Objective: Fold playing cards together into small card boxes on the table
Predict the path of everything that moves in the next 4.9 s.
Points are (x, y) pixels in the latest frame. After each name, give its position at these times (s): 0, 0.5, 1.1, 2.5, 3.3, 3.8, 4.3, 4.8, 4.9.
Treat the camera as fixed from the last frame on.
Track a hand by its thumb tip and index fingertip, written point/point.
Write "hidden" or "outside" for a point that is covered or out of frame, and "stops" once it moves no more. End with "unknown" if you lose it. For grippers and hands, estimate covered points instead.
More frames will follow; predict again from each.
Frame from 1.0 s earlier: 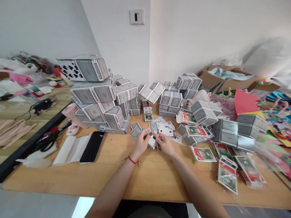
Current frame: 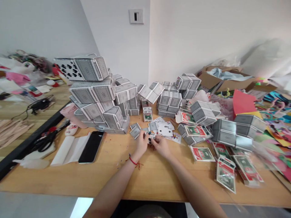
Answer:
folded gray-backed playing card pair: (150, 139) (151, 137) (152, 138) (154, 136) (152, 138) (155, 136) (154, 136) (151, 134) (151, 134)
left hand: (148, 134)/(147, 135) (147, 135)/(149, 129) (149, 136)/(153, 132) (152, 141)/(152, 140) (151, 143)/(153, 142) (155, 144)/(155, 144) (150, 137)/(153, 136) (152, 141)/(154, 134) (152, 142)/(152, 132)
right hand: (151, 139)/(153, 143) (154, 139)/(153, 141) (154, 140)/(151, 136) (156, 137)/(154, 130) (154, 140)/(153, 133) (154, 141)/(157, 132) (155, 143)/(157, 131) (156, 140)/(157, 126) (157, 139)/(158, 126)

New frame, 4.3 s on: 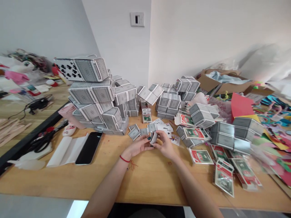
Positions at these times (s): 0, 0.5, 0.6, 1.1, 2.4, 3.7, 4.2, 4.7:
folded gray-backed playing card pair: (153, 138) (149, 135) (150, 136) (152, 139) (152, 138) (150, 144) (151, 140) (144, 136)
left hand: (149, 139)/(152, 137) (151, 143)/(152, 135) (151, 144)/(151, 133) (152, 147)/(153, 134) (147, 142)/(151, 132) (146, 136)/(148, 140) (149, 135)/(148, 138) (141, 134)/(142, 130)
right hand: (153, 145)/(156, 133) (155, 142)/(156, 128) (156, 141)/(157, 127) (155, 145)/(154, 132) (155, 138)/(154, 143) (153, 139)/(152, 142) (157, 137)/(154, 139) (165, 137)/(161, 134)

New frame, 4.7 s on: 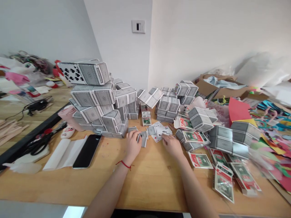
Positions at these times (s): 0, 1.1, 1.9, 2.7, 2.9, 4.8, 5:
four of spades playing card: (165, 133) (147, 136) (150, 141) (150, 145) stops
ace of spades playing card: hidden (164, 135) (150, 142) stops
left hand: (140, 137)/(142, 133) (144, 137)/(145, 136) (146, 138)/(146, 134) (146, 141)/(147, 135) (146, 140)/(146, 136) (147, 143)/(149, 141) (148, 143)/(149, 141)
right hand: (164, 140)/(160, 137) (168, 137)/(165, 132) (150, 149)/(153, 134) (154, 142)/(154, 140) (154, 141)/(155, 147) (154, 143)/(155, 147) (153, 143)/(156, 147)

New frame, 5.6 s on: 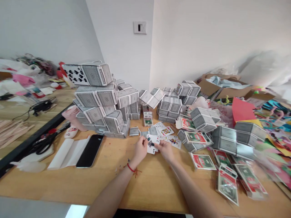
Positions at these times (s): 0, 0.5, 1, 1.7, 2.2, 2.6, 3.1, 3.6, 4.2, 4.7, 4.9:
left hand: (148, 140)/(147, 144) (151, 143)/(150, 146) (148, 141)/(147, 144) (149, 142)/(151, 138) (147, 142)/(150, 143) (150, 141)/(150, 139) (150, 141)/(150, 144) (150, 140)/(149, 138) (151, 145)/(149, 143) (153, 144)/(150, 138) (151, 144)/(148, 144)
right hand: (154, 144)/(156, 148) (155, 145)/(157, 150) (157, 143)/(156, 143) (157, 142)/(157, 139) (156, 140)/(154, 142) (156, 142)/(155, 143) (152, 147)/(153, 147) (154, 143)/(155, 145) (158, 142)/(156, 139) (158, 140)/(158, 139) (157, 142)/(157, 135)

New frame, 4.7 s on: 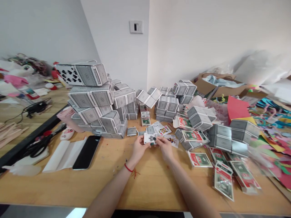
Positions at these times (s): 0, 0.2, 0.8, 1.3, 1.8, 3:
four of spades playing card: (151, 141) (150, 143) (151, 144) (150, 147) (151, 150) (147, 146)
ace of spades playing card: (150, 139) (150, 141) (151, 142) (150, 145) (150, 147) (147, 145)
left hand: (151, 144)/(147, 138) (149, 144)/(146, 143) (147, 140)/(149, 135) (145, 142)/(147, 141) (147, 144)/(150, 143) (143, 138)/(143, 142)
right hand: (156, 139)/(155, 139) (154, 141)/(154, 134) (154, 140)/(153, 137) (154, 141)/(153, 140) (153, 143)/(152, 145) (150, 143)/(150, 144)

